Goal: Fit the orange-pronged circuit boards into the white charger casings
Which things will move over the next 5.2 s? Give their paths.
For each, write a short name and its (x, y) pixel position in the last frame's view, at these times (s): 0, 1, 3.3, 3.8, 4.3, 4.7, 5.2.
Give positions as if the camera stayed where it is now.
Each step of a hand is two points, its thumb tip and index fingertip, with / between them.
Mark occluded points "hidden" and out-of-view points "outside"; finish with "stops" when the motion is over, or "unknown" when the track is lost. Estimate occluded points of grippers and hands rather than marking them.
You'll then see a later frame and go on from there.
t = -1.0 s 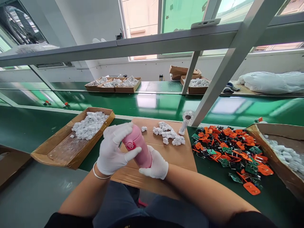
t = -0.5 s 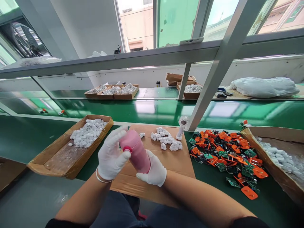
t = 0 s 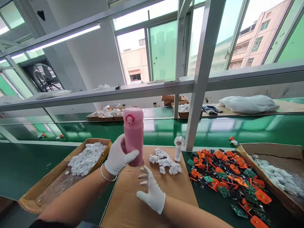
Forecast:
large handful of orange-pronged circuit boards: hidden hidden (198, 171) (203, 169) (166, 171) (136, 185) (134, 185)
right hand: (137, 195)/(143, 166) (135, 199)/(133, 178) (203, 183)/(195, 163) (209, 169)/(205, 164) (171, 174)/(166, 169) (140, 189)/(137, 183) (153, 211)/(156, 175)

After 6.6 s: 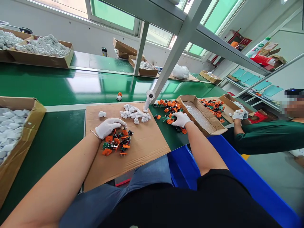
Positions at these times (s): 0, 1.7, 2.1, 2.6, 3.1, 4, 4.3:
handful of orange-pronged circuit boards: (173, 118) (180, 123) (180, 123) (179, 120) (179, 121) (181, 118) (184, 118)

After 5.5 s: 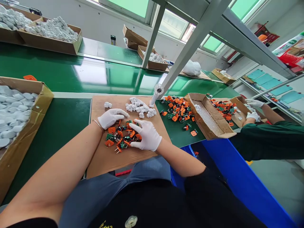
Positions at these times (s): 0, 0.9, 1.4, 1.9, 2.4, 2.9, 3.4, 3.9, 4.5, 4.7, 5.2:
small handful of orange-pronged circuit boards: (190, 129) (190, 129) (188, 127) (185, 119) (185, 119) (183, 125) (145, 133) (150, 131) stops
left hand: (126, 118)/(128, 117) (127, 118)/(128, 117) (127, 118)/(128, 116) (126, 117)/(127, 116) (127, 117)/(127, 116) (126, 117)/(128, 116) (127, 118)/(128, 117) (123, 113)/(125, 113) (114, 109)/(113, 105) (119, 108)/(115, 104) (127, 113)/(127, 113)
right hand: (130, 144)/(129, 125) (139, 157)/(138, 144) (179, 129)/(198, 121) (180, 119)/(186, 115) (182, 120)/(186, 115) (179, 125)/(182, 119) (141, 137)/(140, 125) (145, 117)/(141, 112) (141, 114)/(138, 115) (142, 113)/(138, 113) (140, 115)/(140, 115)

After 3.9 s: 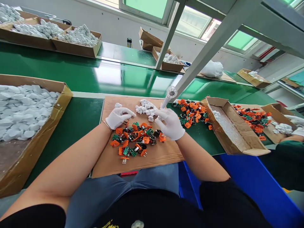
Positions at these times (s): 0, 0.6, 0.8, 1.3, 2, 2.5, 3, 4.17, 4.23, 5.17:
left hand: (131, 115)/(133, 115) (123, 110)/(123, 105) (128, 109)/(125, 105) (136, 115)/(136, 115) (147, 119)/(145, 118) (145, 119)/(143, 118) (148, 120)/(145, 118) (149, 118)/(147, 113) (150, 119)/(148, 114) unknown

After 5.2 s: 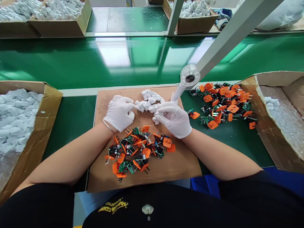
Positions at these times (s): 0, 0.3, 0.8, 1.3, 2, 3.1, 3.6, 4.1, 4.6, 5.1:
small white plastic piece: (156, 119) (154, 117) (153, 118) (157, 120) (151, 127) (145, 115) (147, 116) (149, 113) (147, 117) (149, 118)
orange-pronged circuit board: (144, 130) (143, 129) (145, 118) (151, 119) (145, 124) (136, 116) (138, 117) (138, 116) (140, 120) (139, 117)
right hand: (156, 117)/(159, 113) (152, 119)/(151, 113) (155, 120)/(152, 113) (155, 119)/(157, 120) (150, 128)/(150, 131) (145, 120)/(148, 111) (149, 119)/(148, 115) (150, 115)/(149, 108) (148, 119)/(149, 113) (149, 117)/(148, 111)

